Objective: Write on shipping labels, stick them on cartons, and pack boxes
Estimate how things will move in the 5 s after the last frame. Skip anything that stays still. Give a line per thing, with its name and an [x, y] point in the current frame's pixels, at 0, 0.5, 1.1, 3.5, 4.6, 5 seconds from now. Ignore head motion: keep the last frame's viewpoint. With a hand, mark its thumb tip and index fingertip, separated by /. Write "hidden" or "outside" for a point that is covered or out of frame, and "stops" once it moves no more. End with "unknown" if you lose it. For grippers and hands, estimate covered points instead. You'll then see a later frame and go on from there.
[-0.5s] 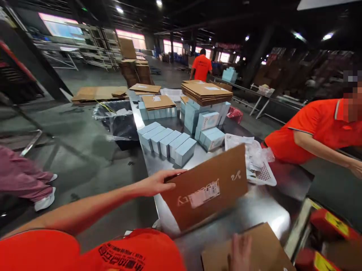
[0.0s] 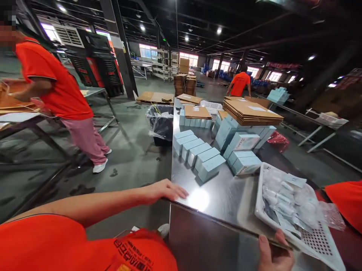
brown cardboard carton: [223, 224] [239, 242] [223, 237] [190, 199] [193, 203] [197, 214]
light blue product box: [212, 168] [212, 168] [212, 168] [212, 168] [257, 204] [277, 225]
left hand: [178, 200]/[183, 201] [187, 201]/[190, 200] [205, 239]/[197, 242] [174, 163]/[175, 165] [193, 170]/[201, 166] [198, 174]/[205, 168]
right hand: [260, 231]/[275, 229] [269, 262]/[307, 269] [232, 229]/[265, 220] [176, 212]/[172, 193] [272, 214]/[268, 210] [295, 246]/[293, 239]

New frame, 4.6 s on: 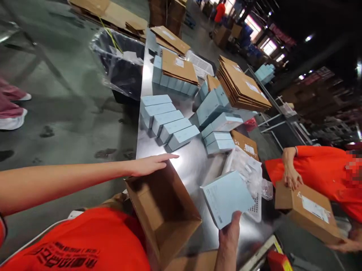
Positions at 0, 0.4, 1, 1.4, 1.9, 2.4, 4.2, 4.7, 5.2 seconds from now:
brown cardboard carton: [163, 211] [167, 220] [167, 219] [167, 220] [165, 220] [167, 207] [155, 195] [164, 235] [159, 239]
light blue product box: [227, 198] [239, 216] [236, 209] [236, 206] [233, 208] outside [168, 220] stops
light blue product box: [184, 138] [184, 138] [184, 138] [184, 138] [184, 138] [184, 138] hidden [247, 204] [195, 200]
left hand: [168, 165]/[178, 158] [174, 173]/[183, 161] [171, 173]/[182, 161] [171, 173]/[182, 162] [174, 174]/[182, 162] [181, 181]/[185, 164] [173, 173]/[184, 167] [177, 176]/[187, 170] [176, 177]/[185, 172]
right hand: [239, 211]/[234, 200] [252, 242]/[247, 226] [251, 235]/[244, 218] [251, 229]/[242, 215] [247, 231]/[239, 220] outside unknown

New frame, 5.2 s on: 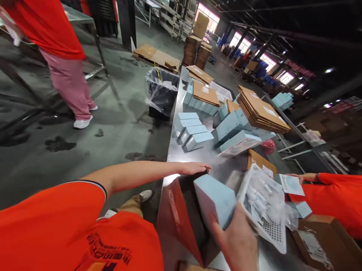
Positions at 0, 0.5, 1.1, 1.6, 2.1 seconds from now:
brown cardboard carton: [189, 218] [195, 203] [224, 210] [228, 221] [216, 214]
light blue product box: [215, 202] [208, 216] stops
bubble-wrapped item: hidden hidden [258, 199] [257, 203] [252, 232]
left hand: [206, 171]/[211, 170] [209, 168]/[212, 171] [231, 181]/[231, 182] [232, 181]/[232, 182] [237, 191]/[232, 183]
right hand: [212, 215]/[228, 203] [212, 210]/[206, 208] [264, 204]/[265, 203] [262, 213]/[257, 201] [245, 251]/[254, 237]

